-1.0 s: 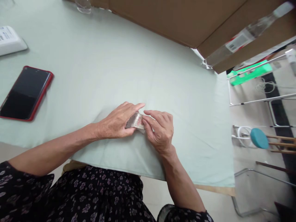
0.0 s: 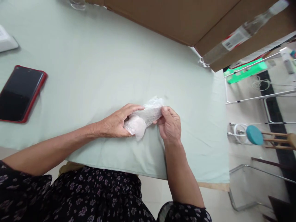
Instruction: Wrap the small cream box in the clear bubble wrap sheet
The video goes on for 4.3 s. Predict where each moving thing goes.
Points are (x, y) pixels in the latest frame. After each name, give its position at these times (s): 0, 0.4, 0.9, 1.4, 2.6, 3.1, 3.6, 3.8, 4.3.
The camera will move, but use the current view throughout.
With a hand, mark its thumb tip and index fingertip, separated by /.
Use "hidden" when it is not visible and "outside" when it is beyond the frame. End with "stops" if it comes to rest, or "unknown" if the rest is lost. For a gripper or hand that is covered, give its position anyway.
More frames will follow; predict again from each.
small cream box with red logo: (136, 126) (136, 128) (136, 126) (139, 113) (151, 108) (177, 109) (177, 108) (177, 108) (158, 108)
clear bubble wrap sheet: (145, 117) (145, 115) (141, 115) (140, 105) (134, 116) (136, 113) stops
left hand: (136, 133)/(146, 110) (136, 122)/(139, 116) (131, 114)/(128, 116) (118, 98)/(119, 90) (129, 124)/(134, 105) (130, 123)/(136, 105) (128, 126)/(135, 105) (128, 125)/(135, 104) (128, 126)/(134, 99)
right hand: (161, 105)/(158, 112) (169, 104)/(166, 105) (149, 117)/(147, 122) (165, 114)/(167, 107) (150, 114)/(156, 103) (167, 112)/(175, 100) (150, 128)/(152, 112) (174, 110)/(190, 98) (152, 115)/(161, 102)

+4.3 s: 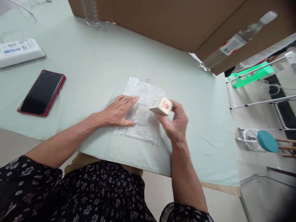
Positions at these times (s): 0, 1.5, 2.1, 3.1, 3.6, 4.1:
small cream box with red logo: (162, 106) (144, 110) (144, 110) (145, 110) (142, 115) (142, 114)
clear bubble wrap sheet: (140, 111) (141, 108) (145, 101) (143, 99) (145, 103) (145, 102)
left hand: (133, 123)/(140, 99) (133, 120)/(140, 104) (124, 82)/(139, 86) (131, 105)/(133, 96) (129, 105)/(133, 100) (129, 102)/(131, 97)
right hand: (156, 113)/(164, 101) (141, 136)/(142, 135) (155, 117)/(153, 118) (153, 103)/(153, 101) (137, 119)/(140, 109) (136, 120)/(142, 105)

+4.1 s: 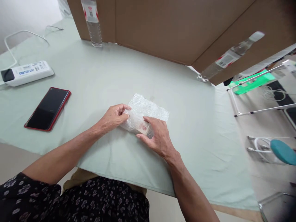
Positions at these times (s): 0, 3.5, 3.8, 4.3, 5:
left hand: (130, 116)/(132, 111) (114, 95)/(125, 92) (117, 97)/(130, 96) (114, 91)/(130, 93) (127, 113)/(116, 117)
right hand: (137, 134)/(142, 118) (146, 138)/(148, 122) (137, 131)/(137, 119) (139, 130)/(139, 127) (138, 131)/(138, 126)

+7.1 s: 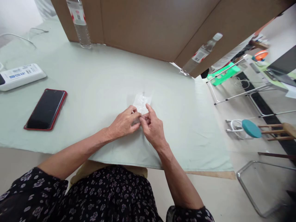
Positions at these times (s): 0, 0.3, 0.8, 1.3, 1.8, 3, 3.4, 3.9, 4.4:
small cream box with red logo: (139, 120) (138, 119) (138, 120) (139, 120) (139, 120) (137, 119) (138, 119) (138, 126) (136, 121)
clear bubble wrap sheet: (142, 108) (142, 109) (143, 110) (142, 110) (143, 111) (140, 116) (139, 117) (138, 123) (137, 119)
left hand: (139, 122)/(141, 119) (138, 121)/(142, 111) (138, 121)/(141, 115) (137, 121)/(143, 116) (138, 120)/(143, 115) (140, 121)/(138, 116) (140, 120)/(137, 117) (139, 124)/(141, 121) (137, 113)/(138, 116)
right hand: (142, 119)/(145, 103) (140, 123)/(141, 105) (151, 116)/(152, 108) (146, 111)/(143, 109) (142, 104)/(146, 106) (140, 116)/(139, 115) (139, 121)/(139, 114) (141, 113)/(140, 114) (141, 116)/(135, 114)

